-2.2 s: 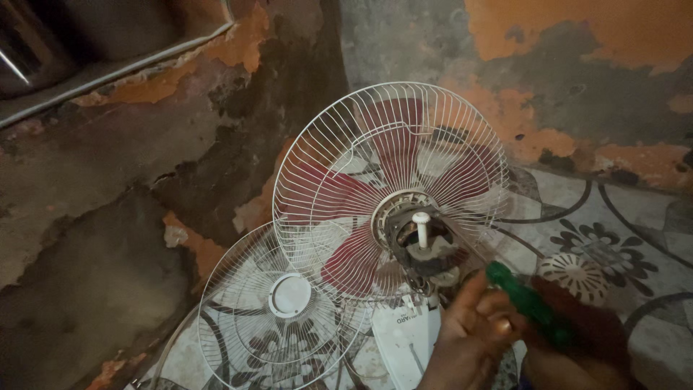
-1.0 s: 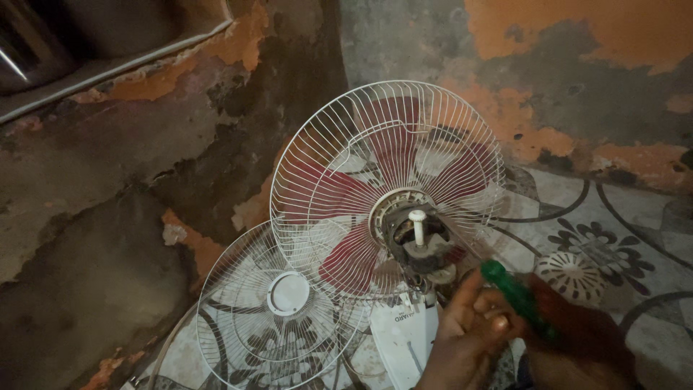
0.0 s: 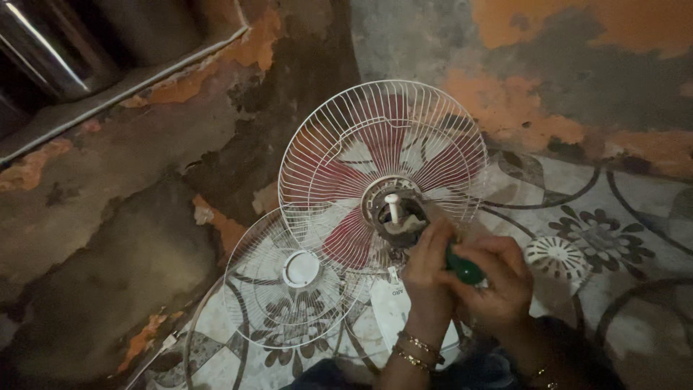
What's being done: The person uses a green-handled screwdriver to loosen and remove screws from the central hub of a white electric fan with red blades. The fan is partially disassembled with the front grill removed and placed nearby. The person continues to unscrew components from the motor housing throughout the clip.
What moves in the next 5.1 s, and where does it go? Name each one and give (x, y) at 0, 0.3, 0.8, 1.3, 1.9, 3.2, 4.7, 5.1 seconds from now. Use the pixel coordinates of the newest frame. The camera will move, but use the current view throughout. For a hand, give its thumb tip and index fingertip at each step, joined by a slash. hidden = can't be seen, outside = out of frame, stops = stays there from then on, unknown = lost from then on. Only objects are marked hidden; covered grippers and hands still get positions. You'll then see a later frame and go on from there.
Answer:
left hand: (450, 246)/(444, 222) (452, 259)/(446, 227) (454, 262)/(452, 233) (454, 257)/(452, 227) (452, 259)/(450, 230) (459, 250)/(444, 220) (443, 250)/(442, 225) (445, 253)/(442, 225)
right hand: (438, 276)/(461, 248) (460, 270)/(469, 256) (438, 283)/(448, 272) (436, 288)/(444, 274) (442, 294)/(457, 258) (451, 276)/(474, 242) (454, 289)/(464, 261) (457, 294)/(470, 271)

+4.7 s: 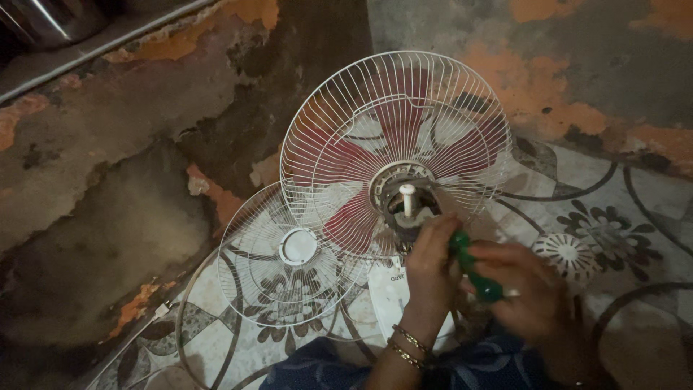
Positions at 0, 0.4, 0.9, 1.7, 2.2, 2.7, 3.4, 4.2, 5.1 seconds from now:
left hand: (454, 246)/(456, 221) (456, 250)/(457, 221) (471, 264)/(474, 225) (467, 269)/(470, 227) (466, 266)/(474, 227) (466, 268)/(474, 226) (463, 257)/(460, 224) (470, 261)/(468, 232) (470, 262)/(464, 236)
right hand: (463, 289)/(479, 262) (467, 294)/(484, 272) (470, 286)/(483, 264) (468, 285)/(485, 267) (469, 281)/(487, 264) (469, 278)/(488, 263) (464, 293)/(492, 273) (472, 297)/(478, 279) (461, 303)/(482, 266)

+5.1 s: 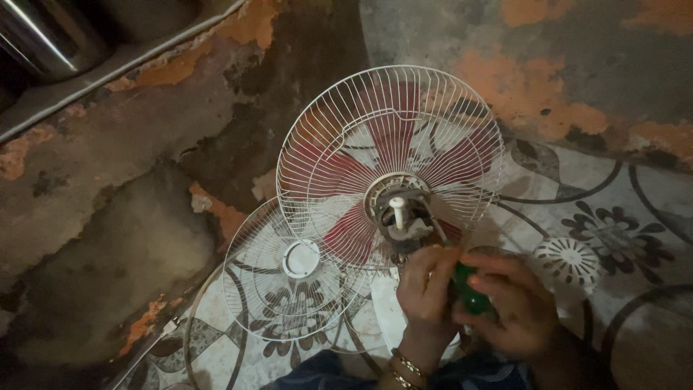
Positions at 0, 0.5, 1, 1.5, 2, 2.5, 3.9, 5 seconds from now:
left hand: (464, 274)/(456, 248) (471, 280)/(459, 255) (478, 284)/(465, 256) (472, 287)/(463, 254) (486, 294)/(469, 252) (482, 288)/(469, 258) (468, 281)/(465, 266) (461, 285)/(458, 256)
right hand: (457, 315)/(475, 278) (454, 305)/(484, 282) (455, 307)/(483, 273) (456, 312)/(485, 272) (464, 312)/(492, 283) (467, 314)/(482, 288) (476, 314)/(486, 284) (462, 319)/(469, 281)

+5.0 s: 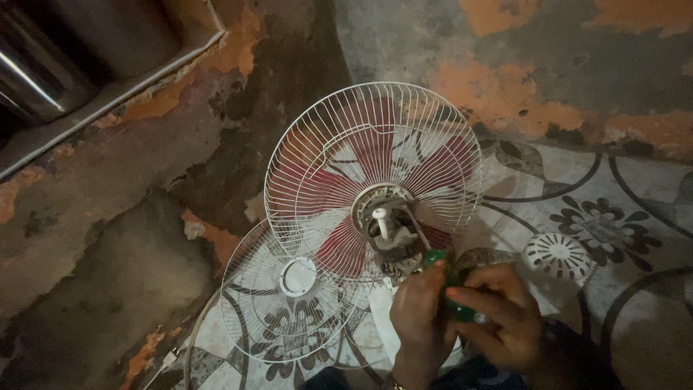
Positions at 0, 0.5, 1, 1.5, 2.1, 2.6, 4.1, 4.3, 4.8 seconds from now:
left hand: (449, 294)/(443, 265) (462, 314)/(437, 274) (453, 301)/(445, 274) (460, 306)/(447, 273) (462, 312)/(451, 272) (474, 312)/(452, 272) (465, 307)/(447, 271) (466, 310)/(443, 272) (465, 309)/(442, 279)
right hand: (452, 328)/(455, 290) (453, 334)/(454, 298) (457, 329)/(457, 302) (450, 338)/(461, 299) (454, 333)/(465, 295) (448, 334)/(470, 286) (450, 338)/(461, 297) (457, 338)/(454, 303) (454, 331)/(448, 298)

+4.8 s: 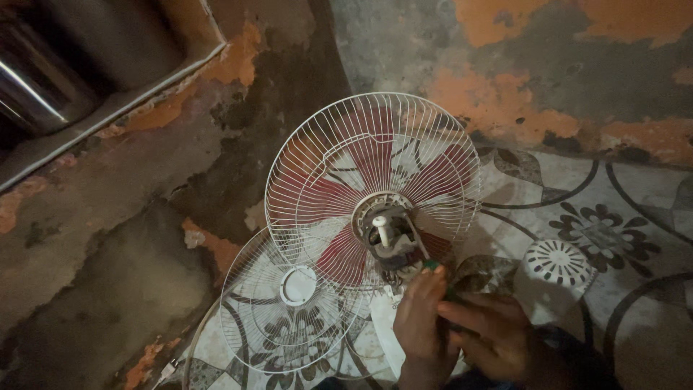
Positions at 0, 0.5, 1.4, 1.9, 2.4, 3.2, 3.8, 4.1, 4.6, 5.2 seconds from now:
left hand: (463, 316)/(440, 287) (450, 309)/(443, 281) (458, 316)/(445, 276) (455, 314)/(446, 279) (467, 318)/(441, 279) (463, 303)/(447, 278) (459, 308)/(443, 274) (455, 312)/(441, 273) (453, 306)/(441, 272) (448, 306)/(434, 274)
right hand: (453, 339)/(446, 306) (455, 339)/(466, 298) (457, 333)/(471, 296) (461, 333)/(460, 300) (455, 341)/(450, 301) (445, 345)/(459, 305) (453, 343)/(470, 297) (451, 336)/(464, 301) (458, 332)/(450, 301) (449, 341)/(455, 307)

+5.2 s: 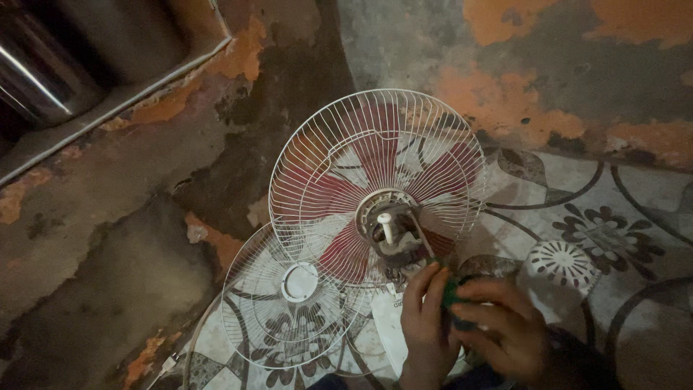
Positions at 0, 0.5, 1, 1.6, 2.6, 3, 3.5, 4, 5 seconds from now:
left hand: (455, 304)/(442, 272) (454, 307)/(445, 270) (465, 307)/(445, 273) (459, 303)/(443, 271) (464, 304)/(451, 270) (463, 305)/(451, 268) (474, 303)/(455, 268) (469, 300)/(456, 267) (459, 301)/(446, 271)
right hand: (456, 339)/(464, 306) (458, 335)/(468, 305) (462, 343)/(468, 308) (458, 342)/(459, 313) (453, 346)/(471, 307) (456, 338)/(472, 305) (460, 335)/(481, 294) (460, 336)/(473, 299) (476, 326)/(460, 297)

